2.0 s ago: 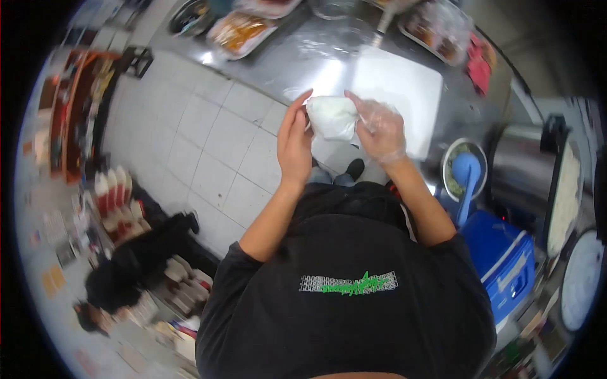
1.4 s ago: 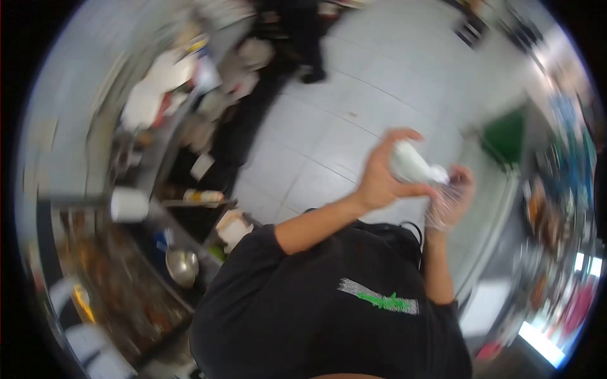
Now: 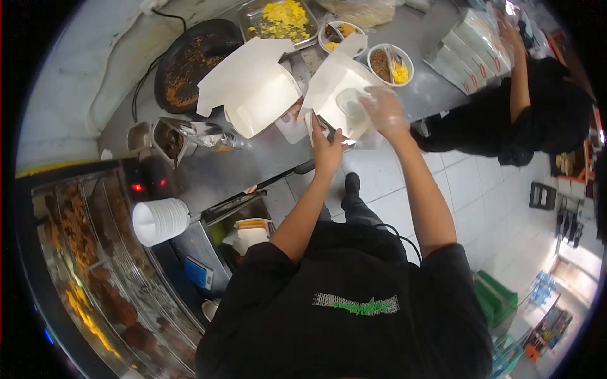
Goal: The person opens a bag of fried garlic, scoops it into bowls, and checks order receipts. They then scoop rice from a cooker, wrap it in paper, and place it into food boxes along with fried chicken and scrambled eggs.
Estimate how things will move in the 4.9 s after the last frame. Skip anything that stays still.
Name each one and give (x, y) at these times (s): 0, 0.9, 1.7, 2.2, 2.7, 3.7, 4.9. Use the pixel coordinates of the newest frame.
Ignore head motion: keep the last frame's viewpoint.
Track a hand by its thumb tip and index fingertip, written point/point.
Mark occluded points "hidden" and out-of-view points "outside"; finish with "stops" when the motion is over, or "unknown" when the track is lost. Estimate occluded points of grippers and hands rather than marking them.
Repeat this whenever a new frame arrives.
left hand: (341, 133)/(314, 116) (398, 348)/(398, 346) outside outside outside outside outside
right hand: (363, 100)/(370, 92) outside outside outside outside stops

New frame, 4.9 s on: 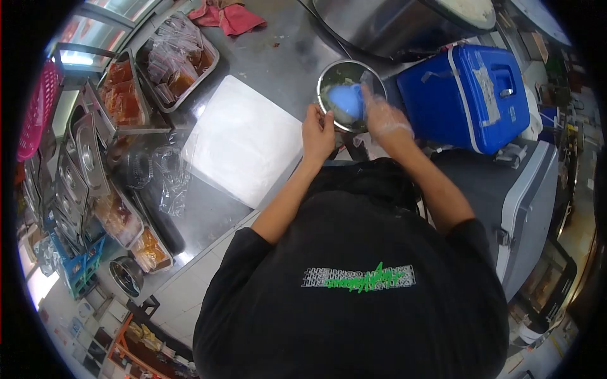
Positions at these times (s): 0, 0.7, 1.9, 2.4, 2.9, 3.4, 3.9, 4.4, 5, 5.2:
blue plastic rice scoop: (348, 100) (345, 105) (339, 113) (363, 118) (358, 104) (384, 91) (231, 145) (236, 150) (340, 58) (342, 88)
steel mixing bowl: (351, 96) (350, 99) (345, 100) (356, 113) (345, 100) (344, 74) stops
left hand: (329, 110)/(325, 114) (329, 115)/(325, 119) (318, 108)/(312, 110) (330, 119)/(325, 121) (336, 122)/(329, 116) (315, 111)/(313, 101) (203, 162)/(187, 157) (195, 154)/(186, 147) (202, 154)/(187, 148) (201, 156)/(197, 146)
right hand: (380, 112)/(370, 83) (376, 114)/(360, 89) (366, 117)/(338, 97) (382, 134)/(368, 102) (358, 116)/(352, 109) (381, 108)/(379, 104) (261, 142)/(230, 137) (257, 143)/(228, 149) (351, 80)/(358, 44) (361, 76)/(360, 54)

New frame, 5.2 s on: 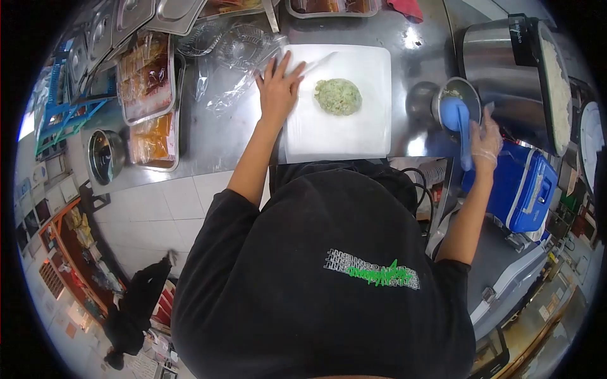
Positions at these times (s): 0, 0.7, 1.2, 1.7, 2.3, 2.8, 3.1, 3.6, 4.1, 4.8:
paper-wrapped rice portion: (338, 98) (336, 98) (333, 105) (338, 106) (345, 104) (342, 107) (341, 106) (334, 106) (333, 108) (327, 139)
left hand: (301, 78)/(304, 66) (297, 99)/(272, 74) (312, 128)/(322, 134) (333, 112)/(351, 88) (329, 105)/(330, 98) (345, 126)/(356, 94) (335, 130)/(355, 101) (312, 96)/(320, 76) (300, 119)/(309, 112) (306, 152)/(310, 129)
right hand: (476, 123)/(486, 110) (348, 64)/(346, 60) (347, 100)/(347, 86) (348, 126)/(350, 94) (358, 106)/(358, 97) (361, 103)/(362, 99) (365, 102)/(367, 95) (367, 128)/(358, 115) (363, 109)/(361, 103) (344, 130)/(330, 125)

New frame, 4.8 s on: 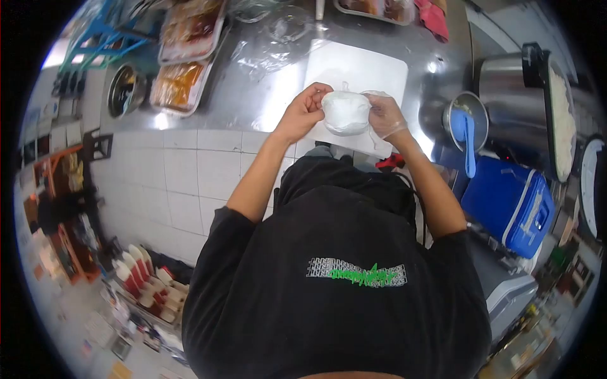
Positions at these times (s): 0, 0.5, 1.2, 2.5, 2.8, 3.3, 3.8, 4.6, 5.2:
paper-wrapped rice portion: (345, 112) (263, 288) (258, 378) (291, 378) stops
red and white food box: hidden hidden (267, 372) (267, 372) (265, 367) (267, 374) outside hidden hidden
left hand: (325, 115)/(333, 94) (250, 302)/(231, 291) outside outside/(293, 378) (291, 375)/(294, 377) (293, 377)/(296, 377) outside outside (352, 378)/(355, 376)
right hand: (363, 107)/(351, 100) (255, 291)/(246, 289) outside (267, 378)/(265, 378) (269, 367)/(265, 368) (263, 376)/(262, 376) outside outside outside

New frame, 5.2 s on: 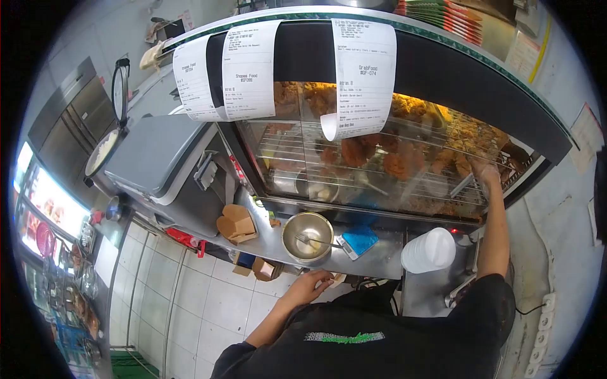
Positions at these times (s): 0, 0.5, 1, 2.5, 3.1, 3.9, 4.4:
black stone pestle: hidden hidden hidden (495, 344) (523, 338) (498, 319) (500, 313)
left hand: (331, 283)/(332, 279) (326, 280)/(326, 276) (323, 277)/(325, 273) (477, 310)/(479, 307) (476, 297)/(480, 297) (466, 291)/(467, 294) (470, 286)/(469, 289)
right hand: (471, 162)/(472, 157) (478, 160)/(486, 161) (484, 172)/(497, 169) (501, 321)/(513, 314) (523, 339)/(524, 337) (497, 329)/(504, 317) (499, 326)/(506, 311)

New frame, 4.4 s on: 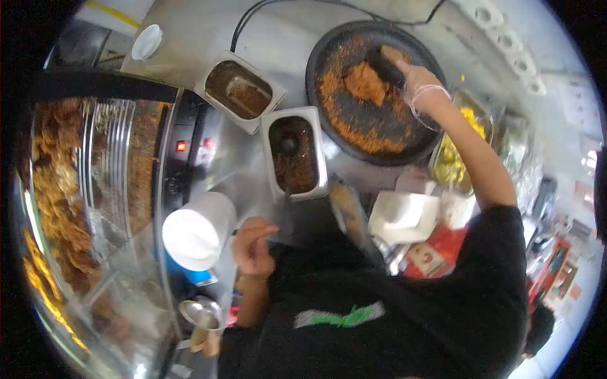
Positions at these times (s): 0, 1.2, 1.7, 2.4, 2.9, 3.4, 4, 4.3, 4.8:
fried chicken piece: (364, 83) (364, 83) (360, 82) (502, 289) (447, 249) stops
fried chicken piece: (393, 57) (393, 57) (393, 57) (393, 57) (393, 57) (369, 67) (458, 243) (420, 213) (418, 221)
black stone pestle: (387, 69) (414, 122) (424, 121) (437, 119) stops
left hand: (258, 237)/(265, 233) (262, 240)/(270, 236) (268, 251)/(274, 243) (291, 292)/(298, 283) (278, 304)/(285, 298) (257, 290)/(262, 285) (285, 321)/(290, 316) (293, 344)/(297, 339) (288, 337)/(284, 333)
right hand: (411, 96)/(393, 61) (425, 140)/(413, 103) (379, 113)/(348, 82) (484, 300)/(506, 282) (488, 245)/(495, 241) (381, 93)/(382, 65) (450, 287)/(457, 261) (418, 229)/(421, 207) outside

